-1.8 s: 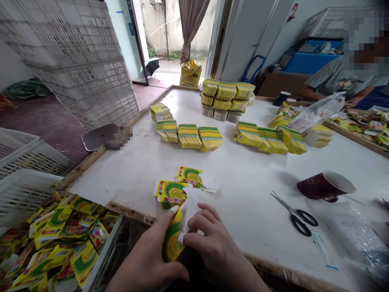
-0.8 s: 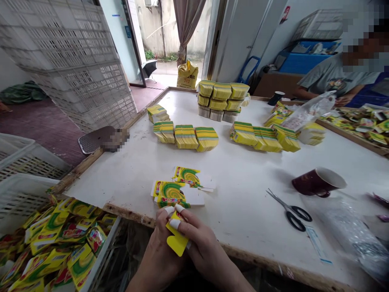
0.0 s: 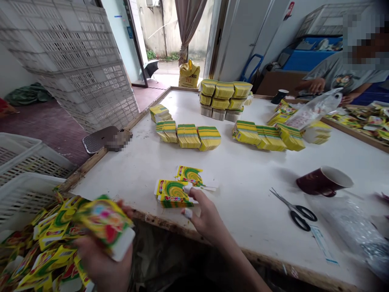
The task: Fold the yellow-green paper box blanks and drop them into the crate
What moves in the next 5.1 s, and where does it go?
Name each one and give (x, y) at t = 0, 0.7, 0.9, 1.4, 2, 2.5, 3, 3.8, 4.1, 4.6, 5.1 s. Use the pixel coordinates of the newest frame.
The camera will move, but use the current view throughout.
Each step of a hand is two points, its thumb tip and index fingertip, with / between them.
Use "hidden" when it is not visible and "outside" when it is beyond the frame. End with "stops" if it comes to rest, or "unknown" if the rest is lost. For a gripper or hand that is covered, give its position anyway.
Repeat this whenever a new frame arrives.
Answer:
yellow-green paper box: (174, 191) (148, 222) (149, 224) (176, 221) (188, 236) (183, 230) (179, 228) hidden hidden hidden hidden
yellow-green paper box: hidden (175, 191) (175, 191) (175, 191) (175, 191) (175, 191) (175, 191) (173, 200) (142, 228) (168, 217) (184, 226)
left hand: (93, 237)/(110, 205) (127, 225)/(149, 206) (131, 227)/(153, 212) (138, 232)/(155, 198) (190, 247)/(186, 217) (185, 236)/(171, 210) (180, 239)/(172, 210) (109, 226)/(141, 205) (110, 239)/(150, 210) (154, 218)/(162, 213) (190, 237)/(176, 206)
right hand: (184, 212)/(183, 191) (167, 245)/(168, 214) (160, 263)/(163, 228) (194, 218)/(186, 225) (184, 220)/(178, 206) (185, 231)/(173, 209) (187, 243)/(177, 231) (189, 215)/(184, 190) (162, 269)/(161, 220) (189, 218)/(185, 221) (196, 217)/(199, 189)

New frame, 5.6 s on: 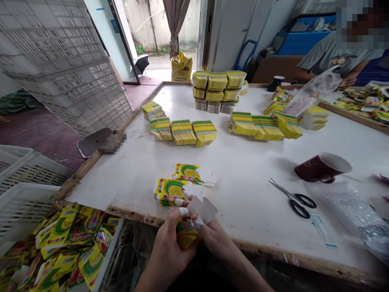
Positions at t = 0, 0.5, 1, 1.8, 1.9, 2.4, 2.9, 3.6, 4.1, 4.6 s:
yellow-green paper box: (188, 229) (178, 223) (173, 218) (35, 250) stops
yellow-green paper box: (173, 189) (173, 189) (173, 189) (154, 222) (145, 233) (164, 218) (175, 234) (185, 230) (179, 232) hidden
left hand: (193, 235)/(186, 211) (178, 229)/(173, 208) (171, 226)/(158, 201) (124, 240)/(140, 207) (123, 243)/(144, 211) (158, 218)/(154, 211) (182, 253)/(175, 212) (188, 246)/(180, 213) (180, 244)/(172, 213) unknown
right hand: (188, 216)/(179, 197) (190, 225)/(177, 209) (181, 229)/(186, 192) (176, 233)/(172, 203) (168, 254)/(165, 217) (177, 226)/(176, 221) (183, 244)/(171, 240) (182, 238)/(174, 209) (196, 240)/(175, 234) (184, 215)/(184, 189)

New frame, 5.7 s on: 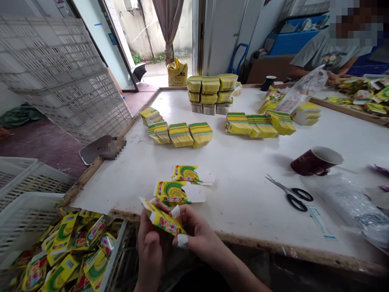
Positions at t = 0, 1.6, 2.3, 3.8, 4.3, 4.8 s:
yellow-green paper box: (163, 219) (186, 228) (176, 229) hidden hidden hidden
yellow-green paper box: (173, 191) (173, 191) (173, 191) (157, 219) (163, 208) (175, 224)
left hand: (156, 224)/(161, 205) (190, 235)/(181, 209) (179, 240)/(171, 211) (135, 226)/(155, 205) (157, 207)/(158, 206) (183, 248)/(175, 206)
right hand: (169, 248)/(173, 221) (182, 222)/(175, 201) (186, 239)/(174, 235) (164, 247)/(166, 215) (175, 218)/(177, 220) (187, 228)/(175, 230)

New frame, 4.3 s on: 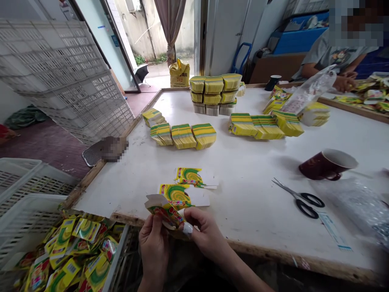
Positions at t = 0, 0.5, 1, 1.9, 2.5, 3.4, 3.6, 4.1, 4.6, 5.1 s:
yellow-green paper box: (167, 214) (179, 233) (191, 239) (182, 231) hidden hidden hidden hidden hidden hidden
yellow-green paper box: (177, 195) (177, 195) (177, 195) (177, 195) (176, 195) (156, 229) (167, 218) (184, 229) (193, 241) (182, 230)
left hand: (160, 213)/(161, 211) (188, 258)/(178, 211) (200, 250)/(189, 217) (186, 244)/(180, 215) (73, 251)/(114, 219) (136, 235)/(157, 218) (162, 220)/(160, 215) (191, 251)/(181, 211) (198, 247)/(193, 220) (187, 238)/(173, 211)
right hand: (178, 225)/(181, 227) (191, 237)/(179, 239) unknown

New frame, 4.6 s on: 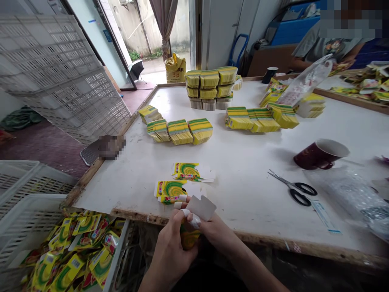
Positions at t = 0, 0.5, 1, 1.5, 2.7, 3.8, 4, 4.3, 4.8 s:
yellow-green paper box: (190, 230) (180, 221) (175, 220) (32, 249) hidden hidden hidden hidden hidden
yellow-green paper box: (173, 191) (173, 191) (173, 191) (174, 189) (172, 223) (180, 227) (180, 220) (180, 220) (72, 227)
left hand: (195, 236)/(190, 211) (185, 228)/(171, 204) (179, 231)/(166, 205) (97, 228)/(122, 210) (178, 244)/(167, 199) (189, 228)/(177, 207) (184, 227)/(171, 208) (183, 229)/(172, 207) (73, 245)/(111, 215)
right hand: (186, 215)/(178, 201) (188, 224)/(175, 201) (185, 228)/(177, 211) (187, 201)/(181, 186) (189, 221)/(180, 224) (182, 232)/(168, 212) (189, 222)/(177, 204) (195, 225)/(183, 225) (187, 202)/(183, 185)

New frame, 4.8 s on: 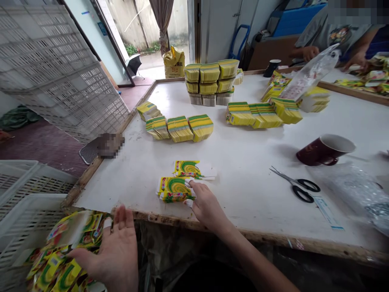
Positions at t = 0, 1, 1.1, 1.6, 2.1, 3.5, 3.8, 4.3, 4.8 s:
yellow-green paper box: (70, 230) (46, 245) stops
yellow-green paper box: (176, 187) (165, 211) (164, 213) (184, 224) (186, 218) (155, 216) hidden hidden hidden
yellow-green paper box: hidden (176, 188) (176, 188) (176, 188) (176, 188) (176, 188) (175, 190) (173, 192) (157, 214)
right hand: (189, 201)/(184, 184) (175, 227)/(176, 217) (182, 217)/(182, 218) (189, 224)/(184, 204) unknown

